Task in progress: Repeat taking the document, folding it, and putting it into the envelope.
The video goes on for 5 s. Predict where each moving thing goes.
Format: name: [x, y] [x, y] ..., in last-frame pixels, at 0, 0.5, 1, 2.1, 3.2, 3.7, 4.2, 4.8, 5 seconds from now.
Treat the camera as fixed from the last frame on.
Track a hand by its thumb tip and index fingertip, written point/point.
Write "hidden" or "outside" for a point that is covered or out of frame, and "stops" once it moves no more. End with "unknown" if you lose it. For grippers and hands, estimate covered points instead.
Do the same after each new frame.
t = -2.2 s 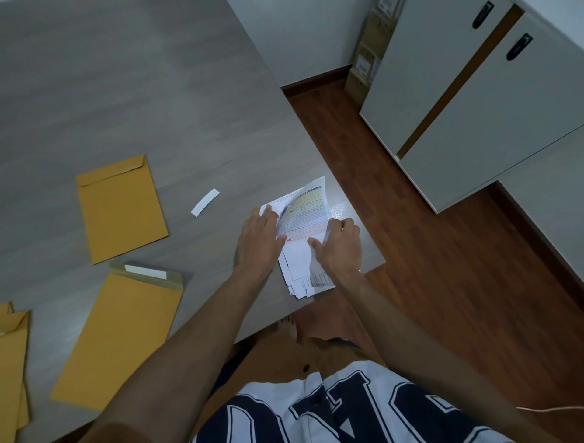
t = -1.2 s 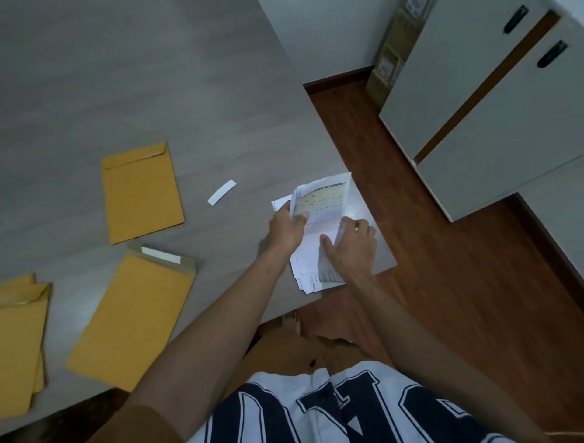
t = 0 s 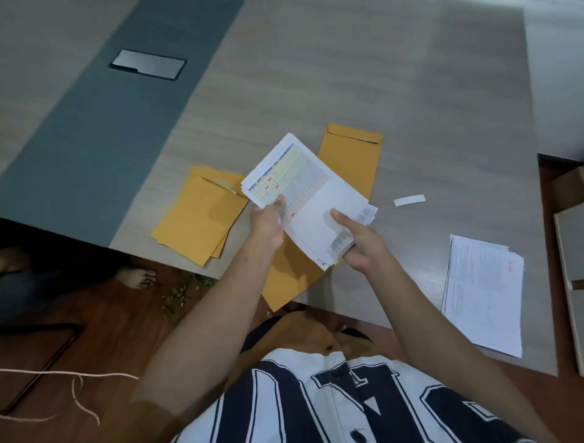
white papers with colored table: [308, 199] [317, 213] [319, 222] [317, 240] [388, 214] [389, 217] [384, 230] [381, 238] [380, 237]
yellow envelope: [292, 269] [292, 269] [292, 269] [292, 269] [302, 265] [296, 251] [293, 253] [290, 248] [291, 249]
left hand: [287, 201]/[281, 191] [280, 215]/[280, 198] [290, 225]/[288, 209] [286, 248]/[287, 234] [323, 260]/[319, 215] [313, 259]/[326, 213] [311, 259]/[325, 212] [308, 254]/[329, 211] [308, 253]/[328, 211]
right hand: [328, 214]/[328, 207] [345, 224]/[347, 208] [340, 218]/[346, 207] [333, 255]/[343, 243] [402, 223]/[418, 222] [404, 225]/[417, 222] [400, 234]/[413, 229] [396, 243]/[397, 233] [395, 241]/[397, 230]

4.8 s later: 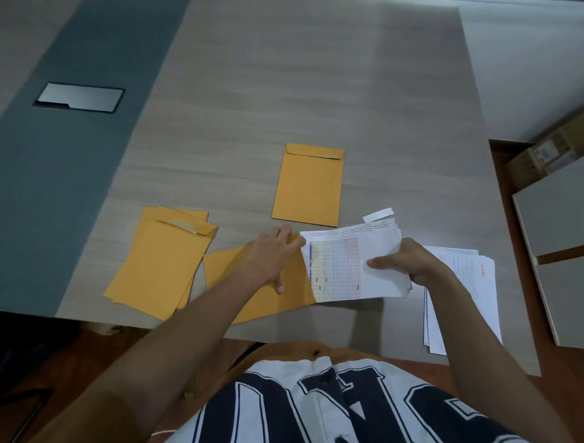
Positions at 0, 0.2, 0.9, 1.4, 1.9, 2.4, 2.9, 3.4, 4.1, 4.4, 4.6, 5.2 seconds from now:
white papers with colored table: [354, 262] [353, 261] [337, 262] [334, 263] [334, 261] [332, 277] [327, 284] [326, 291] [334, 295] [333, 297] hidden hidden
yellow envelope: [263, 285] [263, 285] [260, 276] [259, 272] [271, 276] [275, 282] [276, 284] [277, 291] [287, 284] [287, 284] [287, 284] [282, 286]
left hand: [281, 290]/[297, 240] [281, 289]/[297, 240] [292, 306]/[301, 233] [302, 303]/[301, 229] [314, 308]/[315, 233] [319, 312]/[319, 235] [319, 315]/[321, 236] [319, 321]/[322, 241] [310, 323]/[316, 240] [308, 321]/[313, 240] [309, 322]/[314, 241] [307, 318]/[304, 248]
right hand: [370, 268]/[370, 254] [369, 265]/[370, 252] [353, 262]/[356, 252] [348, 261]/[348, 251] [330, 266]/[331, 257] [325, 267]/[325, 267] [318, 271]/[317, 273] [320, 278]/[318, 282] [329, 278]/[321, 280] [328, 279]/[325, 280] [328, 282]/[328, 282] [336, 270]/[338, 271]

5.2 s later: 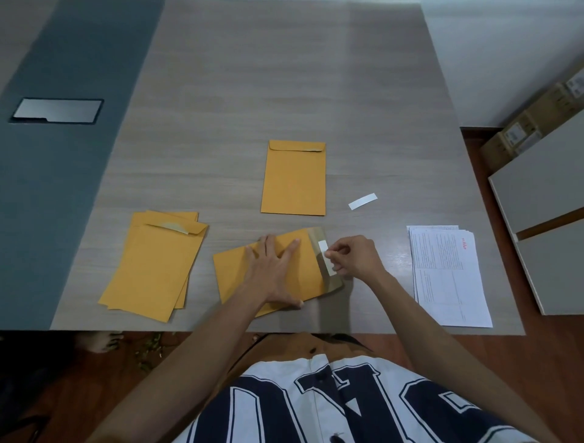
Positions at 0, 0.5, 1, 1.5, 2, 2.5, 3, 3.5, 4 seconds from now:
yellow envelope: [276, 274] [276, 272] [276, 271] [277, 271] [287, 269] [288, 269] [290, 269] [303, 286] [298, 286]
white adhesive backing strip: [327, 258] [328, 258] [328, 258] [330, 240] [356, 192] stops
left hand: [304, 304]/[295, 237] [309, 299]/[297, 241] [310, 298]/[297, 240] [313, 294]/[296, 239] [317, 269]/[293, 227] [318, 268]/[291, 228] [315, 263]/[292, 228] [302, 272]/[285, 228] [298, 263]/[296, 231]
right hand: [327, 255]/[330, 255] [326, 248]/[322, 238] [323, 241]/[327, 239] [332, 222]/[331, 219] [374, 187]/[374, 186] [379, 180]/[377, 183] [344, 218]/[351, 214] [322, 257]/[327, 241] [320, 265]/[318, 242]

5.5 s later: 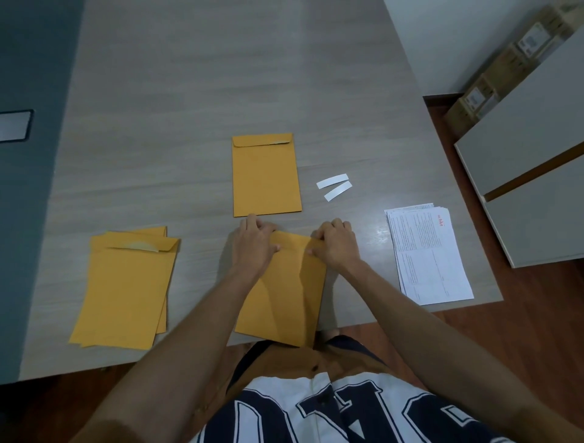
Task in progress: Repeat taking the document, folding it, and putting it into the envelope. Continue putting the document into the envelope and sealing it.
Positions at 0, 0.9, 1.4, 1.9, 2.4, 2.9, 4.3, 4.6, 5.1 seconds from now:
yellow envelope: [286, 288] [267, 178] [267, 176] stops
yellow envelope: [126, 291] [126, 291] [126, 291] [126, 291] [126, 291] [136, 282] [251, 287] [252, 290] [258, 287]
left hand: [280, 245]/[273, 227] [242, 141]/[233, 135] [241, 142]/[236, 128] [267, 173]/[251, 143] [254, 171]/[236, 146] [182, 237]/[153, 224] [263, 292]/[263, 276] [263, 294]/[262, 279] [260, 273]/[262, 266]
right hand: [307, 251]/[318, 237] [275, 138]/[283, 127] [280, 137]/[283, 135] [270, 161]/[273, 137] [276, 156]/[275, 144] [212, 229]/[217, 213] [271, 256]/[276, 242] [273, 248]/[272, 241] [287, 233]/[285, 228]

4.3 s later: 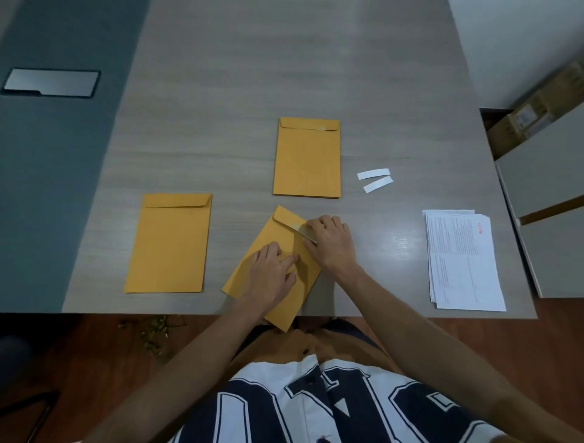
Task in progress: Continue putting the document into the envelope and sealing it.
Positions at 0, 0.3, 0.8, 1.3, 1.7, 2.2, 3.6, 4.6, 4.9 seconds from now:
yellow envelope: [276, 268] [276, 270] [283, 266] [290, 268] [286, 265] [285, 266] [293, 263] stops
white papers with red logo: [464, 261] [464, 261] [464, 261] [464, 261] [464, 261] [464, 261] [427, 257] stops
left hand: [294, 269]/[295, 254] [294, 271]/[294, 257] [293, 251]/[294, 244] [300, 237]/[307, 214] [303, 238]/[312, 213] [316, 242]/[312, 214] [453, 253]/[437, 246] [453, 254]/[443, 217] [455, 256]/[447, 218]
right hand: [305, 236]/[311, 224] [309, 228]/[308, 222] [323, 217]/[321, 212] [328, 220]/[325, 218] [349, 241]/[337, 226] [339, 236]/[337, 230] [474, 257]/[497, 254] stops

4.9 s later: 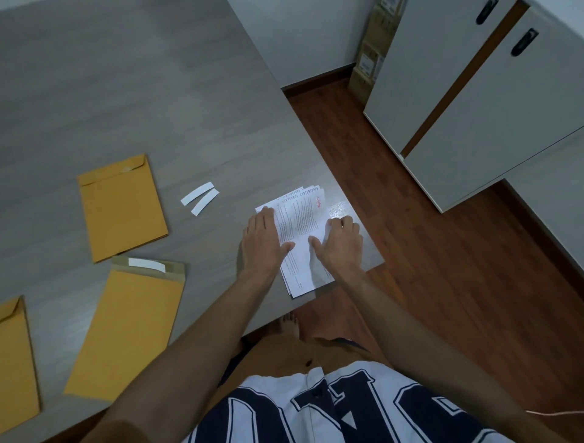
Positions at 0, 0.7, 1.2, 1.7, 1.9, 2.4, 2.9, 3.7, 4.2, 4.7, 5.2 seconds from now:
white papers with red logo: [303, 240] [305, 239] [304, 240] [303, 241] [305, 241] [285, 232] [149, 230] [125, 300] [151, 230] [163, 242] [160, 256]
left hand: [294, 242]/[271, 210] [292, 243]/[281, 217] [297, 236]/[271, 219] [291, 243]/[279, 220] [299, 244]/[280, 209] [273, 227]/[271, 222] [139, 246]/[134, 231] [115, 323]/[105, 311] [162, 306]/[128, 273] [164, 310]/[136, 272] [159, 319]/[143, 269]
right hand: [311, 235]/[332, 223] [312, 236]/[333, 225] [312, 235]/[333, 226] [312, 235]/[332, 226] [313, 235]/[333, 225] [300, 232]/[327, 217] [188, 242]/[201, 222] [159, 299]/[169, 283] [181, 230]/[197, 219] [192, 236]/[198, 226] [181, 257]/[177, 246]

